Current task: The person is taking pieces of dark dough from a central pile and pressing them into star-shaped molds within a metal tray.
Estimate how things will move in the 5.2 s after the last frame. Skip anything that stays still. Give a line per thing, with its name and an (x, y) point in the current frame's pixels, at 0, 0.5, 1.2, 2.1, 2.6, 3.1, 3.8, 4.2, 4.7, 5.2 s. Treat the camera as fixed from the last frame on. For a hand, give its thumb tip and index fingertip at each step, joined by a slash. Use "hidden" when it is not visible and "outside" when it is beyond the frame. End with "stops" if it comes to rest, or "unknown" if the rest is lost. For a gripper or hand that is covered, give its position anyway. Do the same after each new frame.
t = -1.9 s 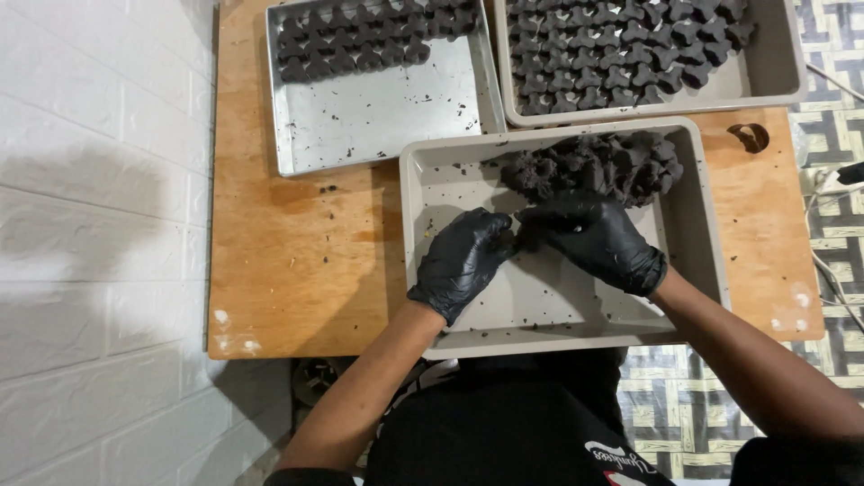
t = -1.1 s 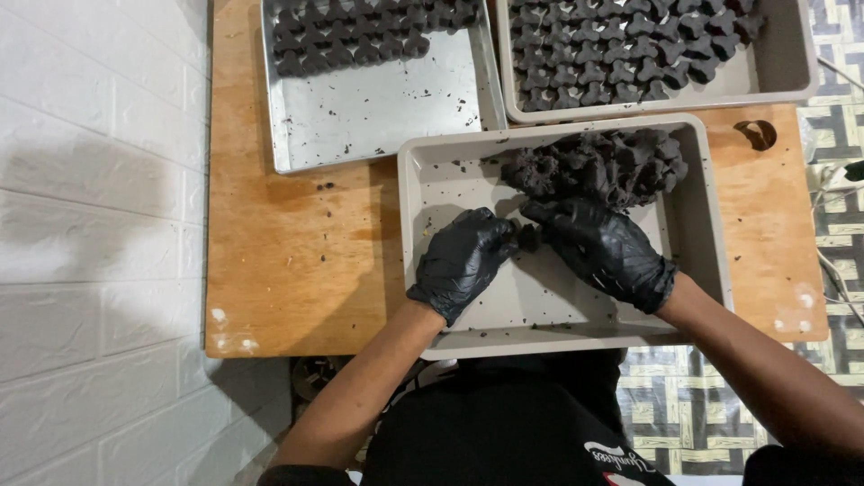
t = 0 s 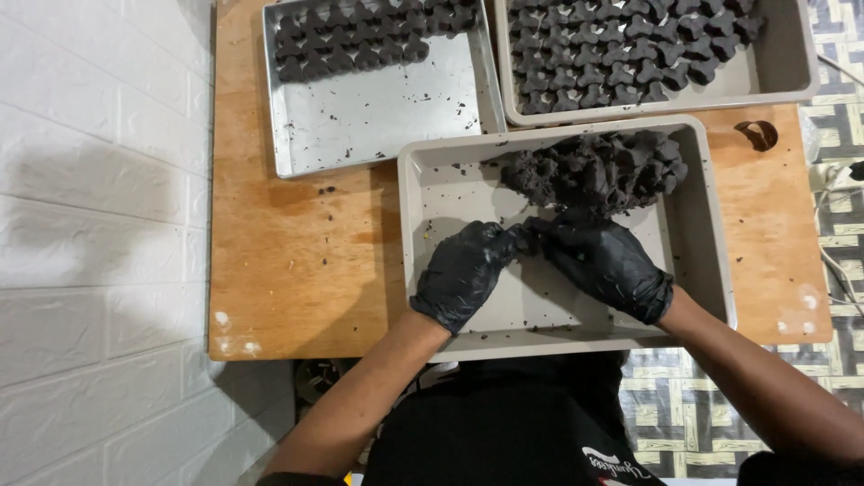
left hand: (508, 252)/(512, 243) (517, 252)/(515, 231) (517, 253)/(511, 244) (522, 259)/(511, 241) (518, 261)/(512, 241) (511, 264)/(500, 241) (511, 254)/(507, 228) (492, 231)/(493, 208) stops
right hand: (542, 251)/(535, 230) (546, 247)/(554, 228) (523, 242)/(512, 220) (570, 245)/(565, 219) (541, 238)/(519, 225) (559, 247)/(544, 225) (559, 249)/(539, 224) (536, 234)/(504, 221) (557, 254)/(523, 232) (531, 261)/(516, 226)

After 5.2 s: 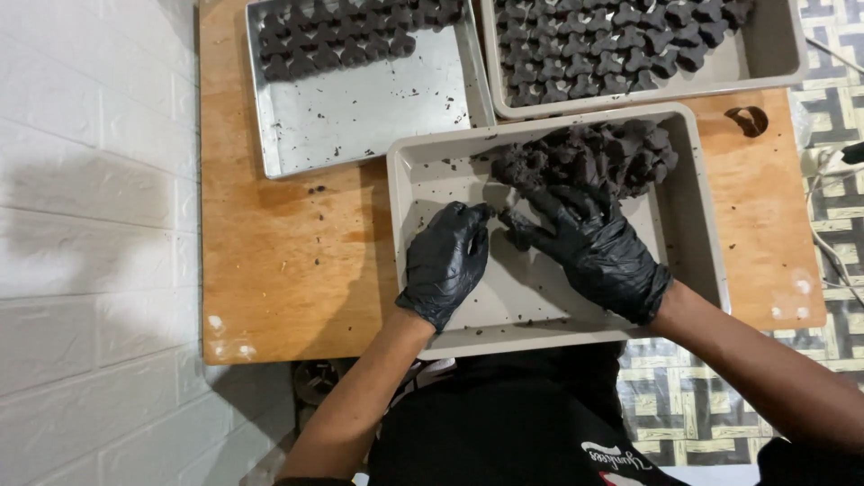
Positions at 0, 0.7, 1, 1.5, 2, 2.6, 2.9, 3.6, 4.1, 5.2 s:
left hand: (486, 227)/(488, 207) (486, 230)/(494, 207) (486, 233)/(492, 211) (487, 230)/(491, 209) (495, 238)/(498, 214) (505, 248)/(500, 229) (502, 246)/(499, 230) (484, 228)/(493, 204) (490, 235)/(498, 210) (512, 240)/(509, 234)
right hand: (525, 255)/(508, 220) (545, 239)/(530, 213) (542, 249)/(525, 222) (517, 255)/(500, 224) (551, 234)/(526, 218) (536, 242)/(521, 205) (535, 241)/(521, 202) (531, 244)/(516, 204) (543, 245)/(532, 225) (548, 238)/(531, 208)

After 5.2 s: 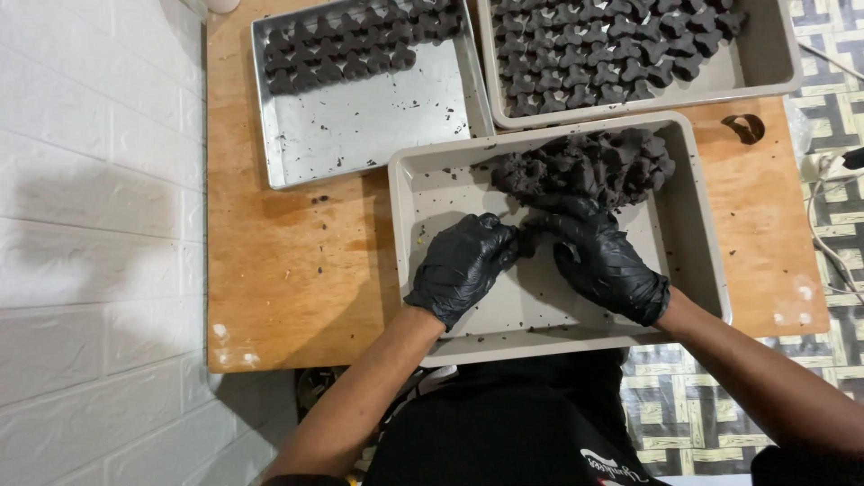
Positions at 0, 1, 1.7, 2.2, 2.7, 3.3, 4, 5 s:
small metal cookie cutter: (521, 244) (519, 244) (522, 245) hidden hidden hidden hidden (474, 194)
left hand: (510, 248)/(508, 242) (509, 247)/(504, 243) (512, 258)/(507, 236) (509, 247)/(503, 238) (512, 249)/(509, 240) (514, 248)/(509, 237) (513, 247)/(510, 237) (471, 194)/(461, 178)
right hand: (547, 245)/(528, 216) (553, 249)/(528, 223) (545, 254)/(525, 208) (519, 257)/(509, 216) (526, 256)/(516, 212) (528, 261)/(518, 217) (531, 256)/(523, 208) (514, 255)/(518, 237)

